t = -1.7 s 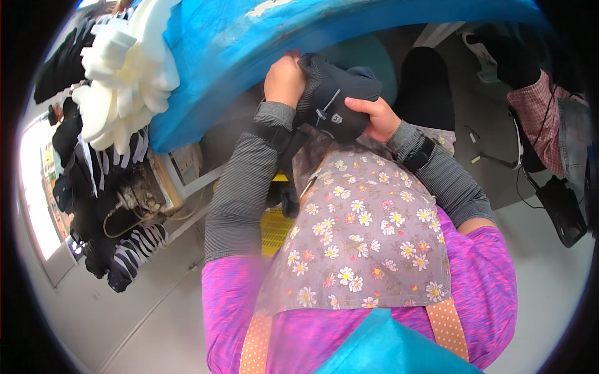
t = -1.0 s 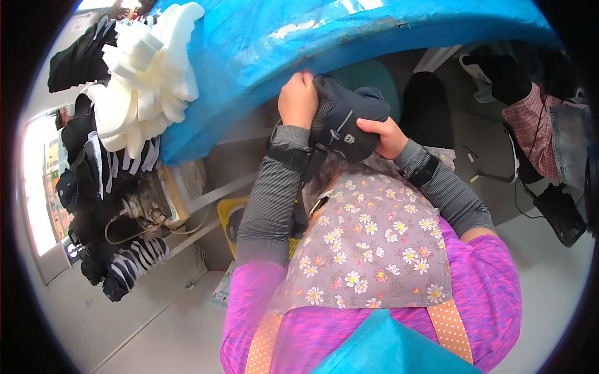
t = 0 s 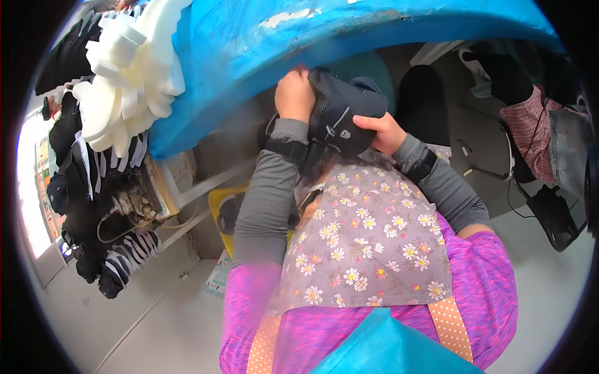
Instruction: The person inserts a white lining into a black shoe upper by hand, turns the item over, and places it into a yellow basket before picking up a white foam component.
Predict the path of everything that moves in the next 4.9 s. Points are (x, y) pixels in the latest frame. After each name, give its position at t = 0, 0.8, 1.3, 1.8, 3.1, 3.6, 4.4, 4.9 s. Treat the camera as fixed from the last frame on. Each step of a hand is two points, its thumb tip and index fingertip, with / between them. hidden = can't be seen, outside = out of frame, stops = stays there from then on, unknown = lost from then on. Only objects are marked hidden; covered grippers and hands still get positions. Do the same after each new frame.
black shoe upper: (346, 110) (347, 114) (351, 110) (343, 114) (324, 105) (323, 106) (322, 102) (324, 100)
left hand: (304, 66)/(303, 76) (300, 64)/(301, 76) (312, 73)/(309, 71) (305, 73)/(301, 76) (256, 87)/(257, 86) (292, 103)/(295, 105) (282, 99)/(274, 100) (285, 96)/(279, 99)
right hand: (355, 119)/(344, 105) (359, 117)/(345, 104) (359, 121)/(346, 107) (357, 117)/(344, 105) (364, 119)/(347, 104) (365, 109)/(359, 90) (384, 89)/(369, 87) (343, 137)/(338, 118)

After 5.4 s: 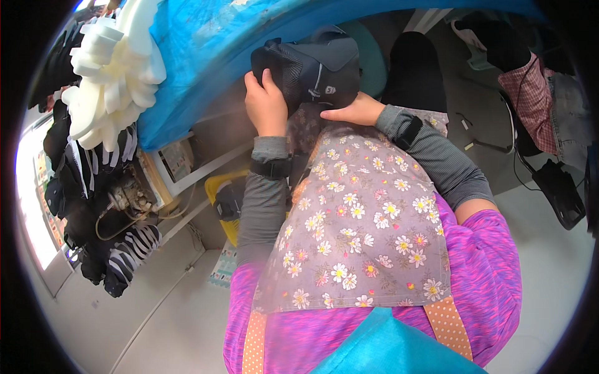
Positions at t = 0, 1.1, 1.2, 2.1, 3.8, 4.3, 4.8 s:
black shoe upper: (309, 73) (309, 75) (309, 73) (307, 73) (323, 76) (323, 81) (325, 84)
left hand: (267, 70)/(258, 74) (265, 70)/(258, 77) (265, 70)/(259, 78) (265, 69)/(261, 76) (285, 50)/(278, 58) (287, 54)/(283, 59) (291, 62)/(292, 58)
right hand: (324, 116)/(321, 92) (329, 113)/(326, 90) (329, 116)/(327, 91) (349, 117)/(346, 81) (335, 79)/(323, 75) (333, 84)/(321, 78) (334, 92)/(322, 84)

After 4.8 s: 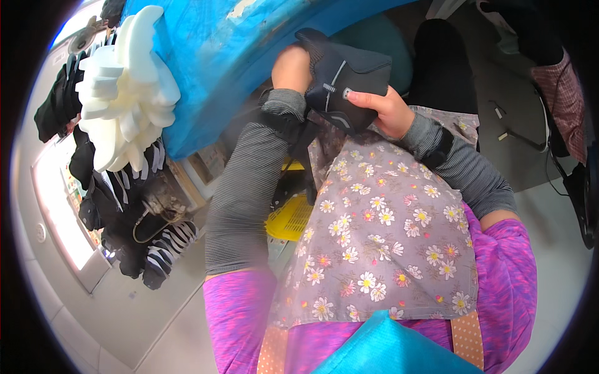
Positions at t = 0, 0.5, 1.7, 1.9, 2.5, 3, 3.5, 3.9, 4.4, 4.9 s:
black shoe upper: (343, 83) (345, 80) (347, 81) (343, 77) (335, 71) (325, 77) (329, 76) (332, 74) (340, 77) (343, 81)
left hand: (305, 60)/(306, 55) (297, 47)/(295, 55) (311, 55)/(311, 51) (304, 46)/(303, 48) (277, 48)/(288, 56) (262, 97)/(278, 90) (279, 98)/(272, 86) (315, 127)/(305, 103) (295, 51)/(284, 63) (308, 54)/(295, 72)
right hand: (351, 96)/(338, 87) (359, 86)/(346, 79) (356, 91)/(343, 81) (361, 84)/(344, 73) (355, 100)/(350, 82) (356, 92)/(351, 83) (366, 90)/(360, 81) (365, 92)/(359, 82) (368, 72)/(352, 63) (368, 68)/(351, 69)

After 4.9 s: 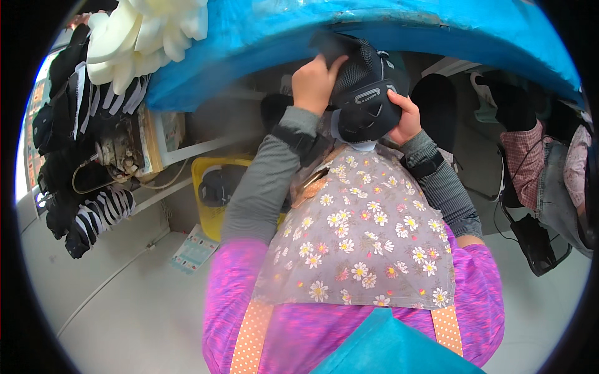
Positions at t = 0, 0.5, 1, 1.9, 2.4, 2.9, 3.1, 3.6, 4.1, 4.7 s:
black shoe upper: (365, 93) (362, 101) (359, 103) (358, 110) stops
left hand: (348, 59)/(325, 69) (353, 54)/(333, 59) (348, 48)/(323, 59) (350, 49)/(330, 59) (351, 60)/(333, 67) (351, 52)/(331, 62) stops
right hand: (391, 91)/(375, 87) (391, 85)/(371, 80) (385, 84)/(365, 80) (384, 87)/(363, 84) (381, 89)/(363, 87) (382, 90)/(362, 87) (380, 88)/(362, 87) (384, 84)/(365, 82) (381, 88)/(363, 87) (379, 89)/(362, 88)

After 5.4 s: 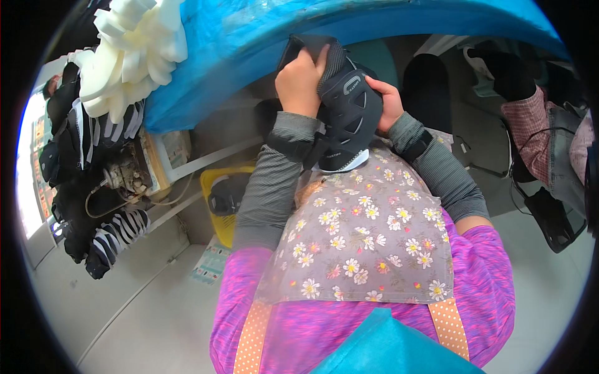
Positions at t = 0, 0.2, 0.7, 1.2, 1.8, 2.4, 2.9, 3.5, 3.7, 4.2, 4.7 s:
black shoe upper: (346, 105) (346, 108) (345, 102) (345, 108) (349, 107) (344, 107) (343, 106) (347, 103) (343, 103) (322, 115) (341, 90)
left hand: (326, 50)/(309, 65) (327, 54)/(311, 67) (326, 43)/(306, 58) (318, 54)/(302, 68) (313, 65)/(310, 55) (322, 54)/(304, 68) (323, 54)/(304, 66) (319, 53)/(303, 66) (315, 52)/(298, 67) (294, 154)/(276, 129) (209, 158)/(234, 112)
right hand: (364, 78)/(347, 80) (363, 79)/(346, 81) (364, 74)/(346, 75) (360, 78)/(344, 79) (381, 117)/(362, 114) (387, 155)/(376, 129) (446, 178)/(390, 95) (397, 85)/(383, 104) (378, 78)/(352, 87) (463, 86)/(371, 56) (529, 132)/(432, 33)

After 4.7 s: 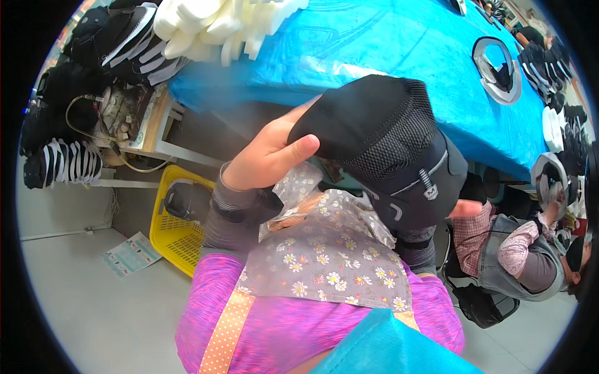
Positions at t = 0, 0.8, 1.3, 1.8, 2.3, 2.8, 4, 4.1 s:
black shoe upper: (388, 150) (360, 173) (363, 181) (361, 183) (356, 188) (356, 178) stops
left hand: (317, 136)/(336, 124) (355, 125)/(355, 116) (348, 124)/(340, 123) (347, 134)/(331, 137) (349, 128)/(338, 126) (333, 125)/(321, 133) (342, 127)/(330, 125) (342, 127)/(331, 126)
right hand: (474, 211)/(437, 143) (402, 202)/(361, 151) (389, 212)/(360, 157) (379, 221)/(359, 166) (369, 211)/(350, 163) (368, 199)/(349, 160) (358, 175)/(343, 151) (358, 175)/(343, 151)

